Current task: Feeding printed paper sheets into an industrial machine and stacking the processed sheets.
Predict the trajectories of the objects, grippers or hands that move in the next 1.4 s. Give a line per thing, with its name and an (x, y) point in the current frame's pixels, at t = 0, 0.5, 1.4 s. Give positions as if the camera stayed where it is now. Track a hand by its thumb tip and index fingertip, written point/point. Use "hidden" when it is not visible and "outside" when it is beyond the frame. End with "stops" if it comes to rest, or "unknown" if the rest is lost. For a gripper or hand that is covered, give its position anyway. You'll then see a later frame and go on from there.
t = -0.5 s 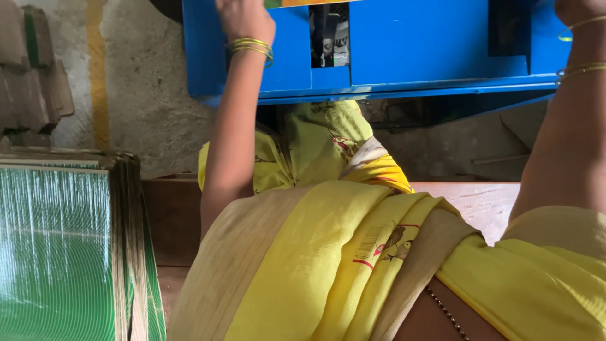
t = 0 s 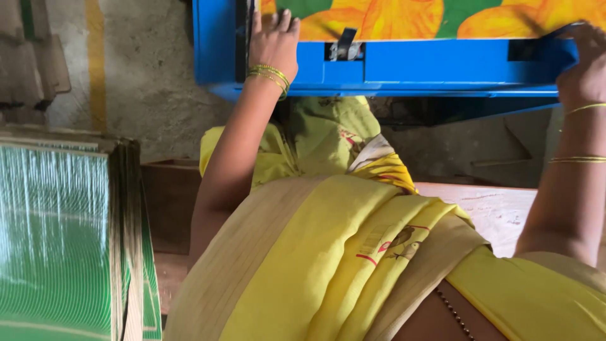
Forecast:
orange and green floral printed sheet: (426, 19) (408, 16) hidden
glossy green leaf-pattern sheet: (53, 242) (39, 247) (39, 221)
left hand: (286, 38)/(292, 18) (145, 147)/(106, 146) (79, 200)/(73, 188)
right hand: (573, 64)/(563, 40) (568, 39)/(566, 32) (423, 66)/(405, 48)

